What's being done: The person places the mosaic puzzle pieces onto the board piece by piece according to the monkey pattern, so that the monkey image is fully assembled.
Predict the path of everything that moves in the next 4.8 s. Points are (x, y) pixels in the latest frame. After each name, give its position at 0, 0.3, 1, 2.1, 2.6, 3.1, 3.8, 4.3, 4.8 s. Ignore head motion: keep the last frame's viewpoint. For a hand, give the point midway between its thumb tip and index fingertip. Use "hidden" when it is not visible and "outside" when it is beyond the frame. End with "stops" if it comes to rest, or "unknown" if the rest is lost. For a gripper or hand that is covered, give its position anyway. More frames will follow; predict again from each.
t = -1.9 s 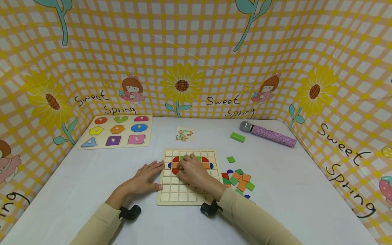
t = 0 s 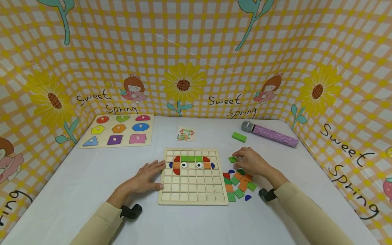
light green square tile: (232, 159) (232, 160) (233, 160) (200, 172) (187, 172) stops
right hand: (243, 160) (242, 159) (244, 159) (212, 173) (199, 172) (196, 171) (196, 171) (213, 170) (236, 178)

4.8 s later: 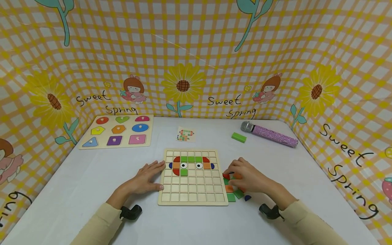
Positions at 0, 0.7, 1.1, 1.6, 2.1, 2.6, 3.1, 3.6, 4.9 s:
teal green square tile: (234, 181) (234, 181) (234, 181) (233, 180) (232, 179) (215, 175) (200, 169) stops
right hand: (235, 178) (243, 180) (243, 179) (243, 179) (242, 178) (227, 174) (212, 169) stops

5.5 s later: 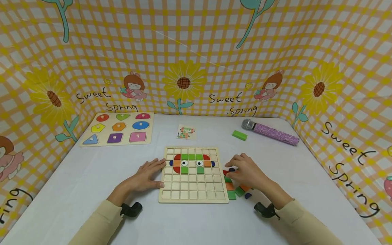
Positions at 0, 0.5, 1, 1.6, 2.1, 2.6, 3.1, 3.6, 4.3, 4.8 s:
red quarter-circle tile: (225, 173) (225, 173) (225, 173) (225, 173) (225, 173) (227, 170) (226, 170) (224, 169) (209, 169) (207, 170)
right hand: (235, 171) (253, 176) (260, 178) (247, 177) (241, 175) (238, 171) (235, 171) (231, 169) (218, 168) (217, 169)

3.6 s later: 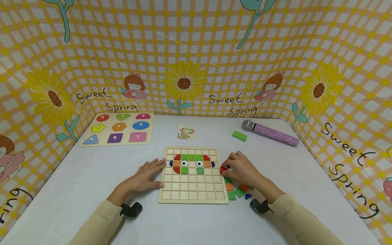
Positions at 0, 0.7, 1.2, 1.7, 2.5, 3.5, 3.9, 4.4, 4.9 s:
red quarter-circle tile: (224, 169) (209, 169) stops
right hand: (231, 170) (218, 169) (217, 170) (216, 170) (238, 167) (258, 166) (254, 166) (248, 167) (249, 166)

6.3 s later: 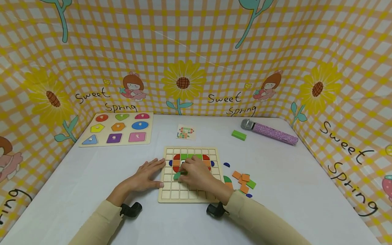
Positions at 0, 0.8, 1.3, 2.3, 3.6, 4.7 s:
orange square tile: (246, 178) (246, 178) (246, 178) (245, 178) (226, 174) (184, 177)
right hand: (190, 175) (189, 176) (202, 172) (255, 176) (238, 174) (197, 176)

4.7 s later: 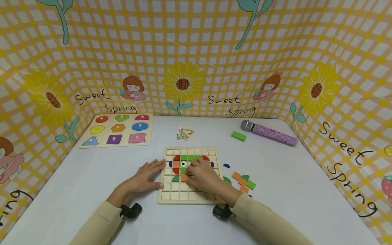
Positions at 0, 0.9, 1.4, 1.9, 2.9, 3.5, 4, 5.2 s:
orange square tile: (236, 176) (236, 176) (236, 176) (236, 176) (236, 176) (215, 175) (196, 178) (192, 178)
right hand: (197, 177) (199, 177) (225, 172) (243, 173) (246, 174) (225, 176) (207, 177) (203, 178)

